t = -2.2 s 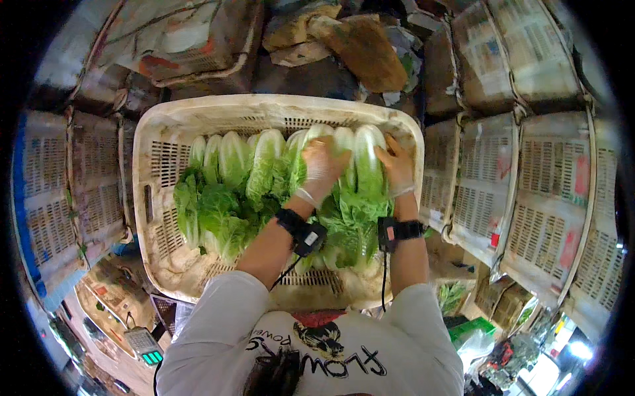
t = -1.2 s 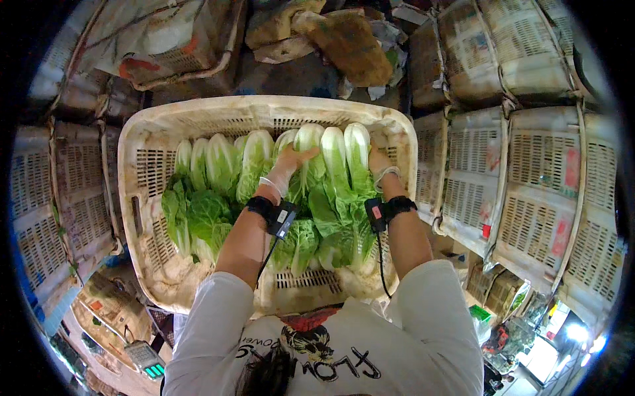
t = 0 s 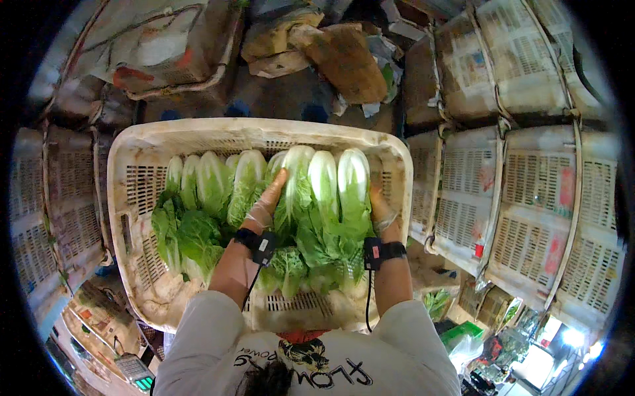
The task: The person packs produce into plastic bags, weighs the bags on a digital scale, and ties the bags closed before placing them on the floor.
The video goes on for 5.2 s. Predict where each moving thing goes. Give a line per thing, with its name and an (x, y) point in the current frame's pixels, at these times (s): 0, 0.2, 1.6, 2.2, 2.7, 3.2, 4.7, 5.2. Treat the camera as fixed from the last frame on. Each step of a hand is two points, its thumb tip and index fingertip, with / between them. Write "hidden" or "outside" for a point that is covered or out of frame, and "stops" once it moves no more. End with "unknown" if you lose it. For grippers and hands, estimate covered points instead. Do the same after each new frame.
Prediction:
bunch of napa cabbages: (323, 203) (323, 203) outside (194, 386) (190, 368) (189, 358) hidden hidden
bunch of napa cabbages: (308, 269) (308, 269) (308, 269) (308, 269) (308, 269) (308, 269) (312, 235) (305, 244)
clear plastic bag: hidden (166, 348) (166, 348) (166, 348) (190, 366) (179, 376) (187, 365) (187, 365)
left hand: (284, 168)/(292, 172) (290, 177)/(304, 177) outside/(204, 388) (216, 371)/(213, 376) (211, 355)/(194, 352) (212, 361)/(197, 357) (276, 264)/(265, 259) (270, 252)/(281, 253)
right hand: (364, 184)/(354, 176) (358, 201)/(362, 181) (190, 386)/(195, 378) (195, 369)/(183, 368) (151, 321)/(153, 297) (156, 352)/(157, 340) (335, 265)/(350, 259) (343, 255)/(332, 253)

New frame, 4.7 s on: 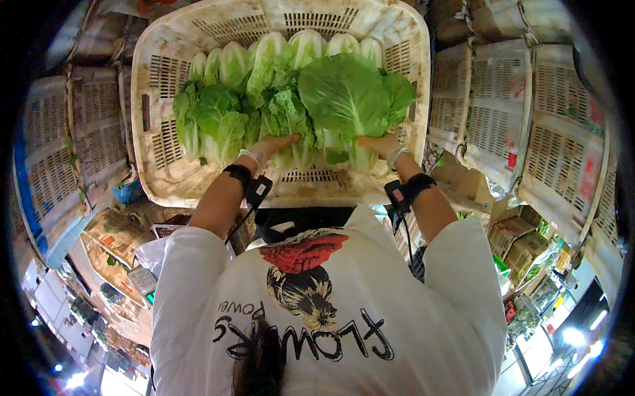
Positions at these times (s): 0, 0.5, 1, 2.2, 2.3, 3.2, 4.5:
bunch of napa cabbages: (335, 114) (325, 116) (299, 108) (200, 263) (201, 259) (190, 270) (191, 279)
clear plastic bag: (154, 255) (154, 255) (154, 255) (154, 255) (154, 255) (195, 281) (177, 327)
left hand: (295, 141)/(286, 143) (287, 116)/(301, 125) (254, 144)/(262, 129) (208, 240)/(208, 229) (208, 230)/(209, 219) (187, 247)/(166, 250) (183, 283)/(185, 281)
right hand: (358, 143)/(376, 145) (365, 129)/(356, 133) (378, 118)/(360, 116) (185, 242)/(182, 228) (184, 237)/(178, 223) (174, 221)/(167, 219) (157, 253)/(156, 247)

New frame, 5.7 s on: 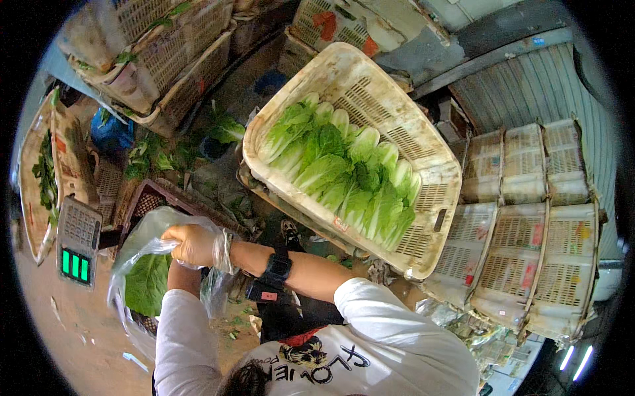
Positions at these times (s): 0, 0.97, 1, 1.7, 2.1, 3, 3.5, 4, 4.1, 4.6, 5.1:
bunch of napa cabbages: (149, 282) (165, 262) (166, 262) (156, 247) stops
bunch of napa cabbages: (369, 206) (369, 206) (369, 206) (369, 206) (369, 206) (350, 221) (352, 222) (354, 222) (355, 221) (388, 212) (296, 182)
clear plastic bag: (164, 277) (167, 267) (167, 266) (176, 262) (154, 239) stops
left hand: (183, 235)/(181, 233) (181, 234)/(168, 222) (172, 236)/(155, 222) (160, 285)/(155, 282) (375, 180)/(373, 187) (346, 215)/(329, 221) (354, 215)/(339, 219) (356, 201)/(350, 212) (352, 202)/(343, 210) (387, 205)/(380, 209) (289, 311)/(250, 238)
right hand: (175, 250)/(164, 236) (186, 198)/(176, 188) (185, 196)/(174, 186) (188, 199)/(180, 184) (382, 235)/(380, 232) (362, 239)/(368, 248) (366, 239)/(361, 249) (363, 243)/(354, 242) (366, 243)/(358, 239) (400, 234)/(383, 235) (333, 246)/(318, 229)

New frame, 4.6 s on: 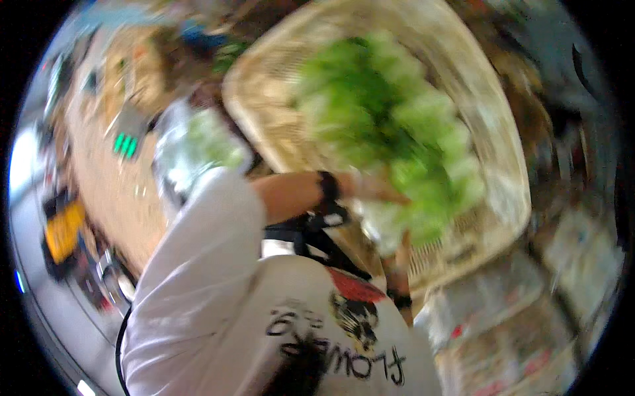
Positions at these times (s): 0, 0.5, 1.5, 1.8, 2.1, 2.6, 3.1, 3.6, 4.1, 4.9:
bunch of napa cabbages: (412, 203) (232, 136) (192, 170) (189, 169) (175, 170) (177, 164) (179, 178) stops
bunch of napa cabbages: (337, 109) (337, 109) (337, 109) (337, 109) (337, 109) (337, 109) (337, 109) (333, 95) (326, 91) (324, 94)
clear plastic bag: (198, 148) (198, 148) (198, 148) (198, 148) (204, 162) (153, 186) (217, 169) stops
left hand: (402, 196)/(402, 194) (177, 233)/(167, 174) (177, 174)/(168, 149) (179, 175)/(165, 157) (198, 190)/(177, 160) (196, 185)/(176, 160) (179, 117)/(197, 100) (312, 88)/(312, 85) (310, 91)/(308, 87) (315, 95)/(311, 87)
right hand: (409, 234)/(397, 222) (291, 204)/(288, 181) (197, 196)/(203, 202) (199, 189)/(208, 192) (217, 139)/(228, 124) (149, 103)/(155, 88) (324, 107)/(324, 113) (307, 142)/(306, 128) (291, 135)/(295, 127) (297, 125)/(298, 126)

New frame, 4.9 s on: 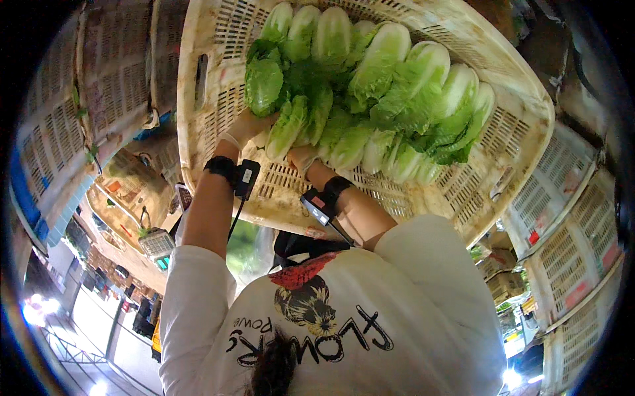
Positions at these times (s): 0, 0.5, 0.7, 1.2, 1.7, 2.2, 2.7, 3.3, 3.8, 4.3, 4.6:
bunch of napa cabbages: (283, 107) (285, 105) (284, 108) (288, 105) (286, 101) (302, 114) (183, 341) (242, 218) (240, 226) (232, 220) (232, 220)
clear plastic bag: (248, 252) (248, 252) (248, 252) (248, 252) (248, 252) (248, 252) (248, 252) (248, 252) (227, 253) (225, 265) (229, 248)
left hand: (276, 116)/(266, 108) (272, 109)/(264, 114) (271, 112)/(268, 111) (270, 98)/(263, 108) (273, 98)/(266, 109) (289, 134)/(280, 135) (213, 327)/(203, 322) (245, 210)/(256, 193) (272, 238)/(259, 229) (248, 251)/(230, 252) (243, 245)/(225, 241)
right hand: (283, 149)/(285, 147) (291, 155)/(292, 156) (303, 147)/(300, 152) (319, 132)/(295, 141) (321, 121)/(304, 131) (350, 141)/(327, 134) (186, 350)/(146, 334) (225, 216)/(204, 197) (237, 219)/(212, 212) (220, 231)/(188, 222) (229, 210)/(213, 186)

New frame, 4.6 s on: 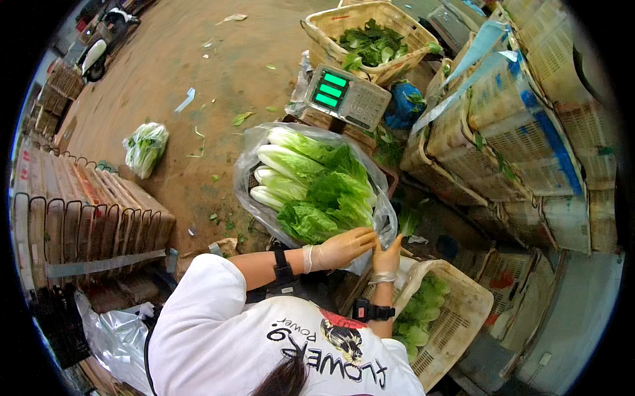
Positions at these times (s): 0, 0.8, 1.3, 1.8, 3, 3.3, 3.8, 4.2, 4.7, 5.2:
pair of napa cabbages: (404, 339) (404, 339) (398, 333) (400, 335) (311, 173) (286, 186) (285, 171) (296, 176) stops
clear plastic bag: (316, 193) (318, 191) (299, 196) (299, 196) (299, 196) (299, 196) (299, 196) (307, 192) (311, 188) (321, 191)
left hand: (359, 253)/(374, 241) (323, 197)/(328, 184) (484, 286)/(478, 278) (403, 334)/(417, 315) (286, 179)/(281, 155) (273, 186)/(272, 185) (269, 203)/(265, 167) (300, 186)/(301, 157) (307, 181)/(310, 153) (283, 186)/(281, 169)
right hand: (377, 238)/(399, 234) (387, 205)/(381, 205) (409, 351)/(404, 357) (407, 340)/(401, 353) (288, 142)/(268, 87) (270, 169)/(265, 140) (314, 192)/(325, 186) (333, 256)/(343, 254) (413, 222)/(405, 205) (384, 265)/(393, 253)

